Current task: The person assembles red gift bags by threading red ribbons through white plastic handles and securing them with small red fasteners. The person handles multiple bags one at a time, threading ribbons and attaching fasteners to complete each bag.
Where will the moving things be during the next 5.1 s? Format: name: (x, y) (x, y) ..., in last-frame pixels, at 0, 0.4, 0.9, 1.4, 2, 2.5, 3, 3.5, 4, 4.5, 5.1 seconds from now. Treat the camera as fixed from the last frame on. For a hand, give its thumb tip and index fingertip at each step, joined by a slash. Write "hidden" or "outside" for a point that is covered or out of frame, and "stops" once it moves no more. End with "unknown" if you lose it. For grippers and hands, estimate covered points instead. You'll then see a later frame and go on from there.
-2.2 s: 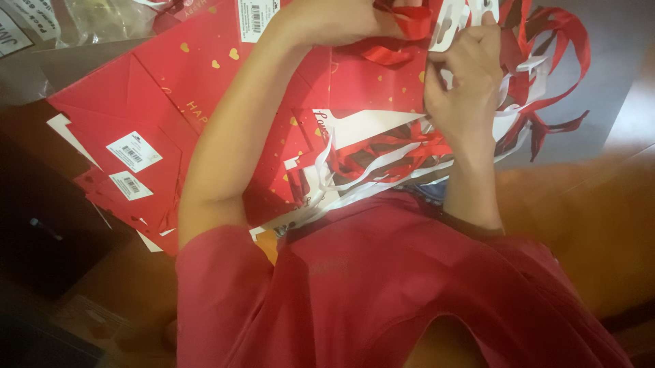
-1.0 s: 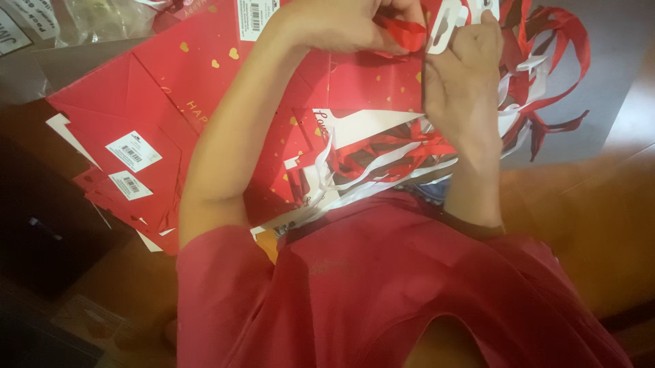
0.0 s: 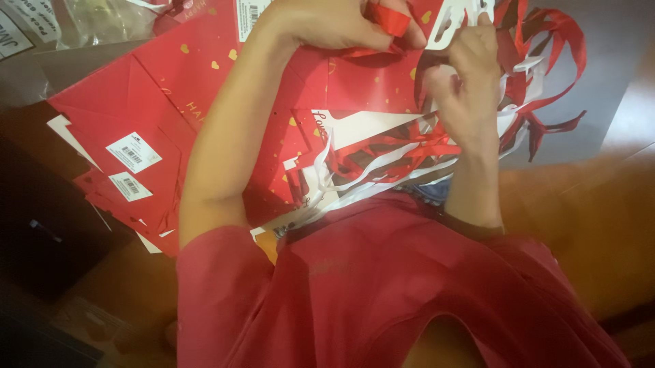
red gift bag with gold hearts: (330, 59) (329, 62) (330, 46) (146, 65) stops
white and red printed gift bag: (360, 125) (360, 125) (360, 125) (360, 125) (352, 58) (348, 55) (353, 51) (362, 52) (360, 52) (357, 48) (362, 45)
red ribbon: (390, 20) (371, 6) (544, 101) (461, 93) hidden hidden hidden hidden hidden hidden hidden
red ribbon: hidden hidden hidden hidden (407, 89) (421, 72) (461, 43) (460, 41) (417, 34) (439, 33) (430, 8)
left hand: (388, 48)/(417, 43) (386, 34)/(421, 32) (501, 78)/(552, 38) (434, 107)/(476, 84) (440, 16)/outside (447, 17)/(457, 10) (440, 19)/(453, 16) (457, 31)/(455, 30) outside (454, 33)/(456, 21) (448, 24)/(440, 19)
right hand: (429, 68)/(433, 63) (426, 73)/(437, 80) (520, 100)/(528, 64) (438, 77)/(443, 50) (478, 31)/(485, 2) (444, 49)/(461, 32) (450, 55)/(472, 11) (444, 32)/outside (436, 36)/outside (454, 60)/(477, 11) (480, 51)/outside

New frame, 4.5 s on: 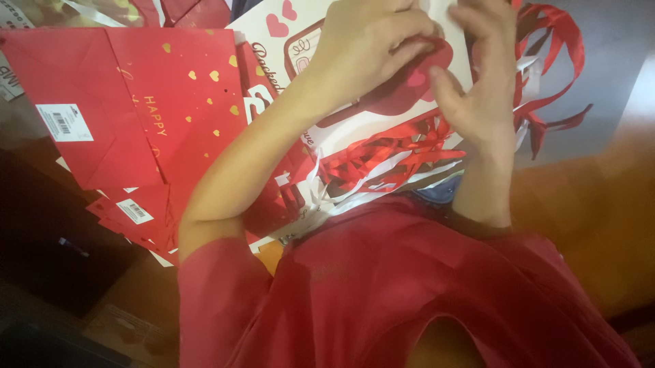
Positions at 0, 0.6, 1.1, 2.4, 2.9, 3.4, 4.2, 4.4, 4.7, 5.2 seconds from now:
red ribbon: (418, 46) (407, 24) (390, 44) (389, 50) (394, 69) (393, 62) (363, 90) stops
left hand: (433, 45)/(432, 34) (425, 37)/(418, 33) (416, 66)/(411, 50) (408, 67)/(395, 57) (400, 64)/(380, 59) outside/(384, 6) (390, 9)/(382, 14) (394, 8)/(392, 12) (395, 14)/(396, 13) (381, 23)/(379, 28)
right hand: (438, 68)/(454, 21) (459, 61)/(474, 9) (451, 64)/(450, 46) (447, 56)/(448, 56) (454, 43)/(464, 6) (431, 46)/(441, 12) (419, 11)/(420, 0) outside (431, 4)/outside (426, 9)/outside

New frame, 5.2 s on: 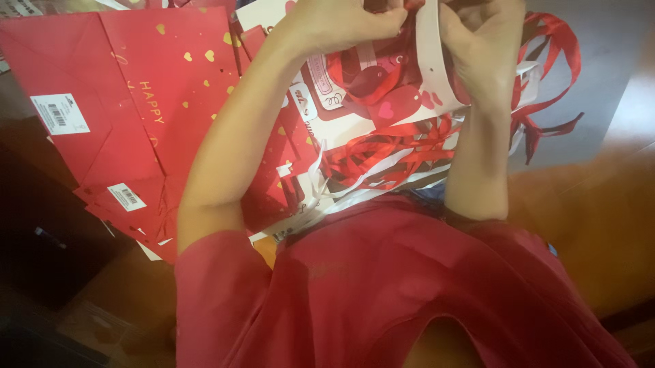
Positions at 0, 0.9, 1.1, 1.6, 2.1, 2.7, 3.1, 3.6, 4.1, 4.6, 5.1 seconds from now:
white and red printed gift bag: (327, 67) (518, 17) (387, 30) (342, 35) (332, 37) (328, 38) (332, 35) (342, 32) (340, 33) (335, 31) (333, 34)
red ribbon: (368, 87) (389, 123) (348, 162) hidden hidden hidden hidden hidden hidden hidden hidden
red ribbon: hidden hidden hidden (443, 14) (439, 10) (387, 35) (427, 22) (421, 15) (402, 13) stops
left hand: (393, 18)/(390, 23) (460, 160)/(470, 145) (417, 165)/(434, 155) (437, 41)/(428, 11) (440, 23)/(418, 30) outside/(402, 5) (411, 41)/(416, 32) (407, 22)/(402, 31) (407, 34)/(410, 25) (401, 32)/(407, 19) (391, 35)/(400, 29)
right hand: (438, 6)/outside (557, 51)/(589, 29) (482, 48)/(487, 42) (458, 66)/(449, 64) (421, 56)/(446, 40) (414, 55)/(424, 30) (458, 37)/outside (438, 43)/(449, 26) (429, 40)/(436, 31) (431, 40)/(439, 37) (425, 35)/(436, 33)

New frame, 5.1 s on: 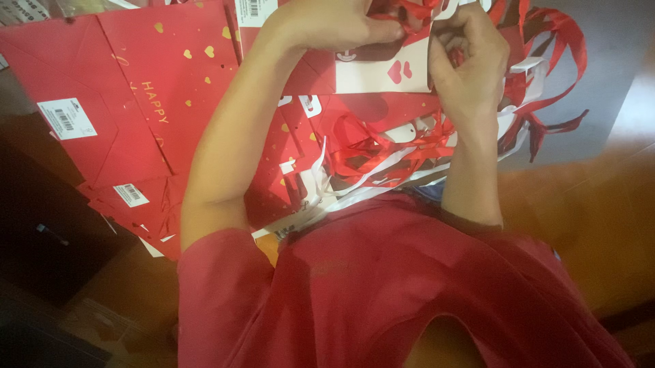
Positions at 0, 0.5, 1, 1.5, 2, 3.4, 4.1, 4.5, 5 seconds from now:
white and red printed gift bag: (336, 33) (336, 32) (340, 31) (342, 29) (342, 29) (359, 8) outside outside (371, 27)
red ribbon: (409, 14) (402, 15) (372, 59) (379, 66) (378, 67) (379, 88) (384, 93) (382, 100) (378, 107)
left hand: (395, 34)/(404, 28) (385, 31)/(362, 40) outside/(389, 11) outside/(378, 10) outside/(380, 12) (413, 36)/(396, 23) (427, 36)/(405, 28) (427, 37)/(401, 30) (424, 69)/(400, 57)
right hand: (429, 35)/(441, 32) (453, 21)/(452, 16) (437, 31)/outside outside outside (438, 23)/(448, 13) (437, 24)/(442, 13) (437, 26)/(441, 21) (435, 60)/(435, 42)

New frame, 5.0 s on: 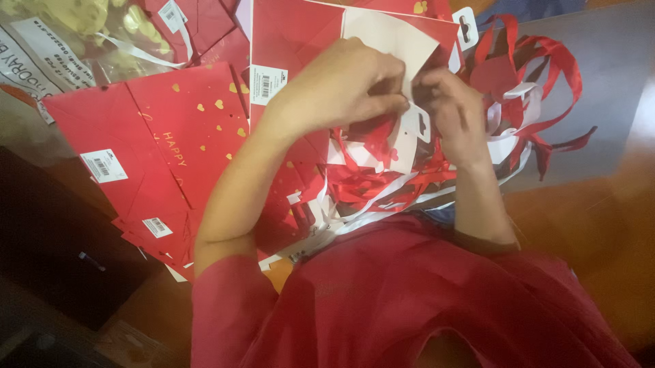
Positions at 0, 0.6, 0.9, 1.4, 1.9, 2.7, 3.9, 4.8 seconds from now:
white and red printed gift bag: (343, 87) (503, 89) (301, 95) (203, 184) (228, 173) stops
red gift bag with gold hearts: hidden (351, 86) (351, 86) (351, 86) (374, 105) (371, 99) (366, 94) (351, 86)
red ribbon: (366, 143) (417, 179) (420, 185) (426, 195) hidden hidden hidden hidden
red ribbon: hidden hidden hidden hidden (434, 83) (424, 88) (386, 102) (388, 77)
left hand: (404, 109)/(383, 99) (430, 209)/(411, 189) (431, 231)/(432, 219) (475, 177)/(459, 162) (443, 51)/(441, 53) (417, 86)/(424, 77) (409, 98)/(401, 84) (409, 126)/(393, 112)
right hand: (419, 97)/(418, 81) (495, 93)/(515, 63) (427, 80)/(444, 50) (350, 139)/(333, 118) (489, 92)/(483, 78) (449, 93)/(460, 57) (431, 91)/(426, 69) (424, 116)/(427, 109)

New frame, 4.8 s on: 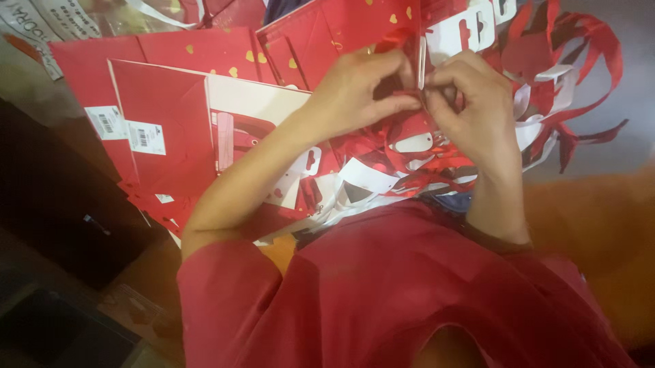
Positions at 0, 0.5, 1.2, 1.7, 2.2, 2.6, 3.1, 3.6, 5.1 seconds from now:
red ribbon: (394, 46) (394, 52) (397, 55) (411, 50) (407, 53) (384, 75) (382, 71) (384, 72) hidden
left hand: (413, 102)/(397, 86) (410, 98)/(396, 80) (400, 113)/(390, 104) (413, 101)/(397, 96) (408, 63)/(392, 48) (394, 60)/(385, 53) (400, 61)/(390, 43) (400, 54)/(388, 48) (412, 143)/(411, 131)
right hand: (430, 93)/(434, 85) (445, 90)/(438, 86) (420, 104)/(431, 70) (455, 79)/(453, 82) (448, 79)/(447, 52) (433, 60)/(425, 34) (418, 44)/(421, 31) (425, 42)/(427, 40) (447, 118)/(443, 97)

